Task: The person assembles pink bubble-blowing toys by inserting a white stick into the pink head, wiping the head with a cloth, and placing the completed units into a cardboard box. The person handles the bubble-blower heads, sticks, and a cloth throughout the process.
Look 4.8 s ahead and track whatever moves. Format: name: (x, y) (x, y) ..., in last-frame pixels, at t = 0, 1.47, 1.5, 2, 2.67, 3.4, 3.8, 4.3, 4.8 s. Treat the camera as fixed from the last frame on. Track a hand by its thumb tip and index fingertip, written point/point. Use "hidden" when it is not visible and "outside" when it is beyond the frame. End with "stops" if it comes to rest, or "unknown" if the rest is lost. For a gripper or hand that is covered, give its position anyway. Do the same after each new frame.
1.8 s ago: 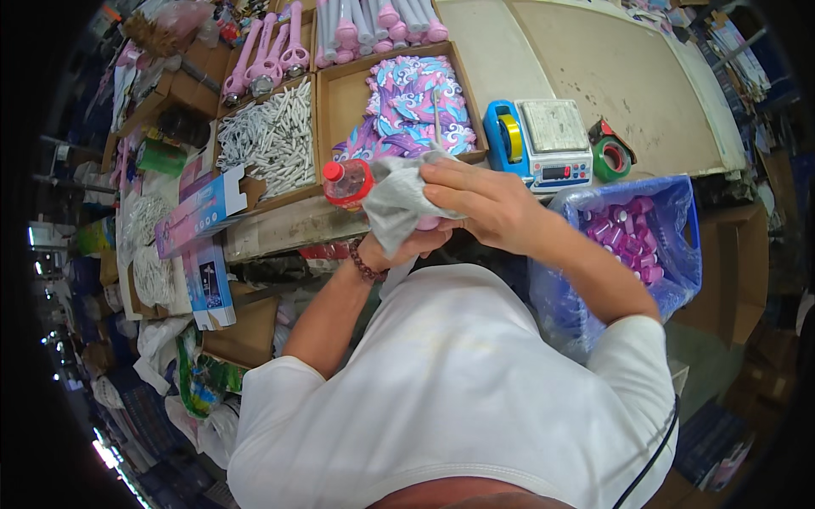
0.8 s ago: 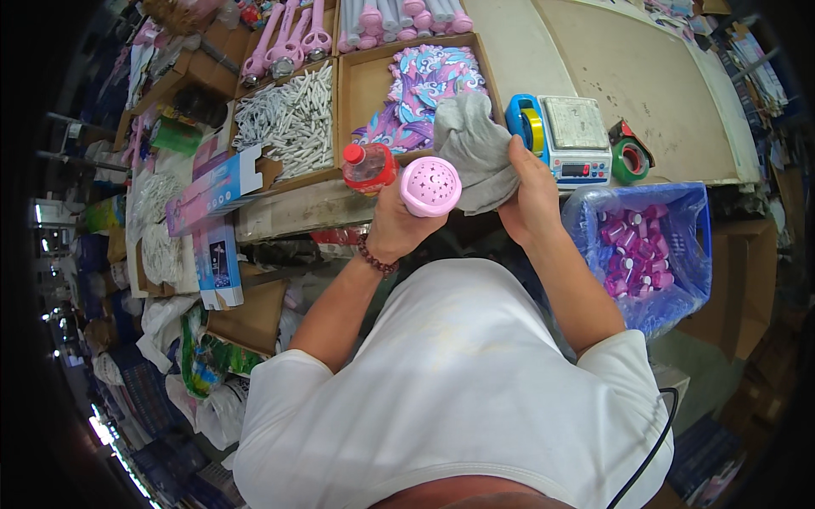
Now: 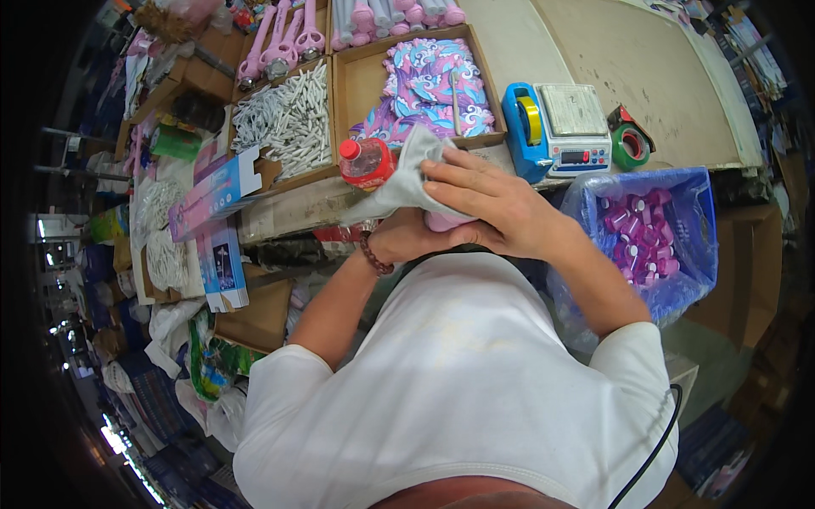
pink-headed toy wand with white tube: (443, 220) (452, 244) (450, 237) (446, 195) (429, 195) (427, 201) (427, 202) (393, 237) (367, 236)
gray cloth: (405, 182) (421, 211) (420, 205) (438, 162) (432, 159) (462, 185) (467, 186) (476, 152) (492, 204)
left hand: (465, 240)/(467, 186) (448, 267)/(466, 250) (445, 266)/(463, 251) (450, 213)/(431, 191) (450, 216)/(437, 183) (448, 222)/(435, 188) (448, 220)/(435, 190) (416, 253)/(399, 229) (390, 252)/(378, 227)
right hand: (450, 242)/(427, 185) (471, 247)/(442, 202) (472, 243)/(442, 198) (453, 215)/(461, 170) (481, 146)/(470, 148) (486, 161)/(471, 162) (489, 141)/(471, 153) (460, 120)/(465, 121) (479, 172)/(490, 166)

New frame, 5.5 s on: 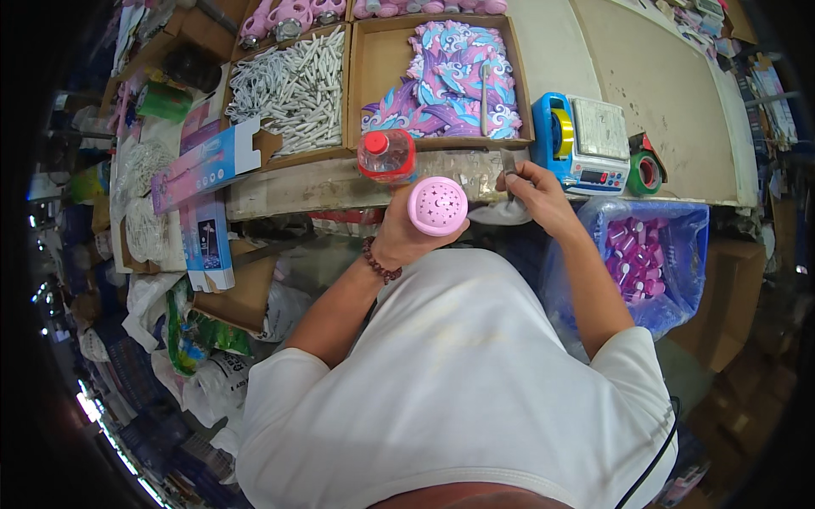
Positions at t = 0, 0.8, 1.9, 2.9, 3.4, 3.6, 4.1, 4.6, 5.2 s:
pink-headed toy wand with white tube: (437, 206) (467, 212) (468, 211) (471, 207) (473, 207) (474, 207) (479, 211) (489, 221) (469, 215)
gray cloth: (500, 213) (589, 202) (594, 198) (595, 195) (595, 194) (595, 195) (531, 252) (540, 259) (534, 231)
small metal blade: (508, 163) (509, 219) (495, 222) (499, 212) (500, 218) (500, 214) (511, 218) (512, 224) (549, 159)
left hand: (465, 233)/(452, 195) (491, 236)/(479, 200) (495, 235)/(482, 199) (496, 229)/(482, 195) unknown
right hand: (507, 178)/(500, 179) (508, 234)/(527, 220) (506, 234)/(522, 226) (507, 226)/(522, 220) (508, 229)/(523, 221) (507, 227)/(523, 220) (514, 230)/(529, 218) (520, 237)/(536, 227) (547, 174)/(537, 177)

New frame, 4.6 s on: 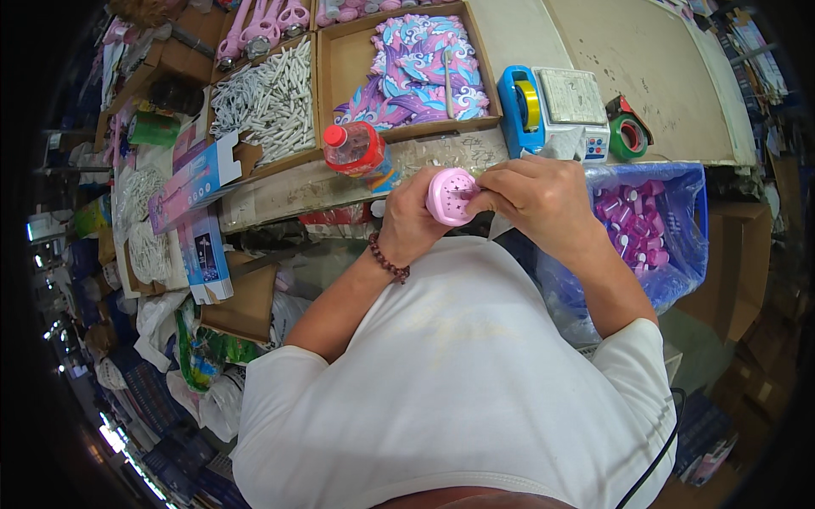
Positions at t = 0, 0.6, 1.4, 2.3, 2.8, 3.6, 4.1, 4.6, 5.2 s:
pink-headed toy wand with white tube: (452, 197) (432, 193) (409, 212) (308, 192) (313, 180) (284, 134) (341, 83) (300, 126) (300, 126)
gray cloth: (500, 225) (501, 202) (485, 175) (392, 120) (431, 109) (456, 135) (444, 230) (449, 238) (457, 220)
small metal blade: (465, 192) (506, 127) hidden hidden hidden hidden hidden hidden hidden
white toothbrush: (448, 84) (448, 84) (448, 84) (448, 84) (458, 83) (473, 80) (431, 162) (458, 164) (446, 149)
plastic bottle with red cap and label: (357, 151) (357, 151) (357, 151) (357, 151) (357, 151) (357, 151) (357, 151) (357, 151) (388, 146)
left hand: (467, 208)/(455, 179) (452, 208)/(435, 176) (432, 226)/(412, 199) (331, 192)/(316, 186) (334, 184)/(316, 171) (303, 137)/(290, 126) (337, 100)/(334, 73) (353, 180)/(321, 119) (390, 174)/(376, 118)
right hand: (476, 204)/(491, 193) (505, 141)/(497, 147) (483, 142)/(485, 144) (424, 97)/(409, 90) (448, 63)/(442, 75) (452, 92)/(451, 96) (434, 186)/(434, 191) (455, 194)/(453, 191) (461, 181)/(459, 164)

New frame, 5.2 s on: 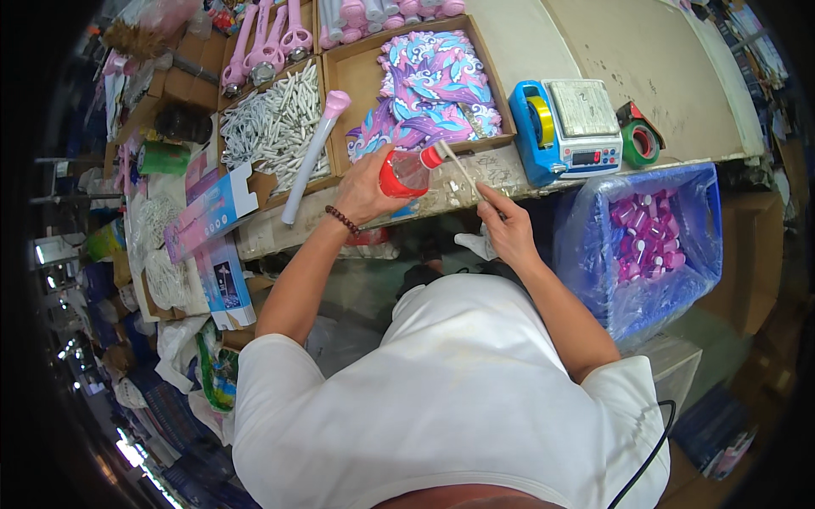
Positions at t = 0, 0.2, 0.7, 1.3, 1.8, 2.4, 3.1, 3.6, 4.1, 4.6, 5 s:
pink-headed toy wand with white tube: (312, 153) (312, 153) (312, 153) (312, 153) (312, 153) (323, 149) (505, 208) (499, 212) (480, 229) (449, 217) (455, 209)
gray cloth: (478, 243) (474, 248) (456, 263) (482, 259) (480, 258) (502, 263) (636, 249) (635, 253) (583, 278) (572, 285) (567, 278)
white toothbrush: (463, 172) (457, 175) (436, 194) (459, 184) (468, 177) (513, 171) (559, 226) (556, 234) (536, 226) (524, 222) (516, 203)
plastic bottle with red cap and label: (405, 173) (401, 178) (389, 190) (401, 183) (381, 178) stops
left hand: (409, 199)/(391, 144) (401, 204)/(388, 149) (371, 216)/(367, 157) (400, 204)/(391, 152) (381, 212)/(373, 151) (332, 172)/(328, 141) (507, 225)/(505, 200) (502, 230)/(499, 209) (484, 234)/(480, 217) (470, 232)/(468, 212) (476, 223)/(472, 209)
right hand: (480, 205)/(477, 187) (475, 209)/(472, 191) (451, 220)/(445, 206) (478, 208)/(467, 192) (482, 200)/(473, 183) (519, 220)/(516, 191) (590, 259)/(587, 243) (590, 266)/(584, 250) (574, 257)/(566, 242) (560, 253)/(552, 236) (555, 239)/(546, 220)

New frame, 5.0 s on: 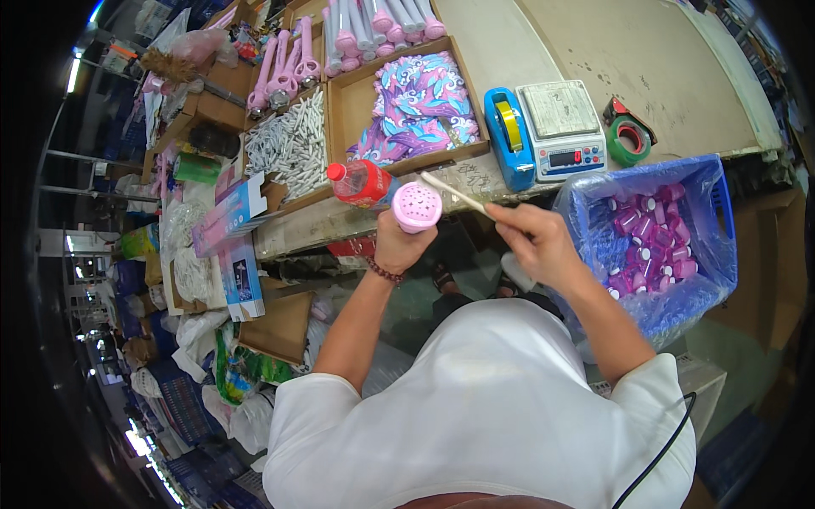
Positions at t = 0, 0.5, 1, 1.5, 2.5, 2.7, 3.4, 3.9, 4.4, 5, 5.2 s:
pink-headed toy wand with white tube: (416, 207) (422, 184) (431, 184) (443, 187) (445, 188) (448, 191) (415, 248) (419, 247) (419, 243) (426, 252) (422, 257)
gray cloth: (517, 270) (513, 255) (513, 250) (517, 244) (520, 260) (560, 199) (574, 203) (553, 211) (572, 198) (560, 194) (558, 200)
white toothbrush: (458, 195) (459, 175) (468, 167) (473, 191) (474, 189) (470, 178) (479, 190) (463, 204) (487, 170) (468, 178) (473, 194)
left hand: (434, 220)/(429, 206) (436, 196)/(433, 195) (443, 198)/(438, 191) (444, 209)/(440, 187) (444, 212)/(437, 196) (444, 212)/(436, 198) (451, 221)/(441, 208) (451, 219)/(441, 207) (448, 218)/(443, 211) (423, 198)/(447, 215) (421, 199)/(450, 219)
right hand: (503, 230)/(489, 210) (499, 216)/(488, 195) (506, 208)/(495, 185) (512, 226)/(497, 204) (513, 219)/(498, 197) (515, 219)/(497, 196) (521, 218)/(500, 197) (511, 229)/(487, 207) (528, 199)/(513, 179) (512, 209)/(494, 189) (517, 219)/(496, 201)

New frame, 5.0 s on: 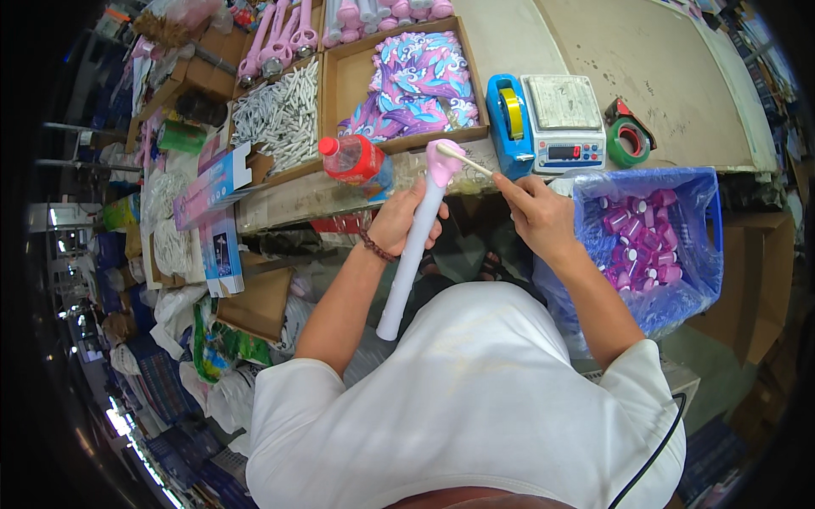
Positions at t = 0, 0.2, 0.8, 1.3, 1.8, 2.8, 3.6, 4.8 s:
pink-headed toy wand with white tube: (418, 235) (413, 241) (416, 242) (416, 249) (418, 229) (394, 219) (399, 218) (412, 243)
gray cloth: (562, 188) (558, 194) (553, 208) (574, 204) (531, 251) (484, 210) (479, 187) (431, 220)
white toothbrush: (469, 162) (472, 179) (465, 189) (480, 174) (475, 176) (480, 139) (434, 151) (427, 159)
left hand: (419, 178)/(441, 198) (417, 180)/(444, 202) (422, 178)/(449, 203) (421, 190)/(450, 215) (443, 219)/(437, 210) (415, 232)/(401, 220) (418, 237)/(401, 222) (436, 236)/(426, 220)
right hand: (511, 198)/(495, 177) (515, 209)/(496, 188) (510, 218)/(492, 197) (518, 207)/(502, 187) (516, 208)/(503, 193) (479, 163)/(478, 166) (464, 149)/(468, 148) (428, 197)/(419, 201)

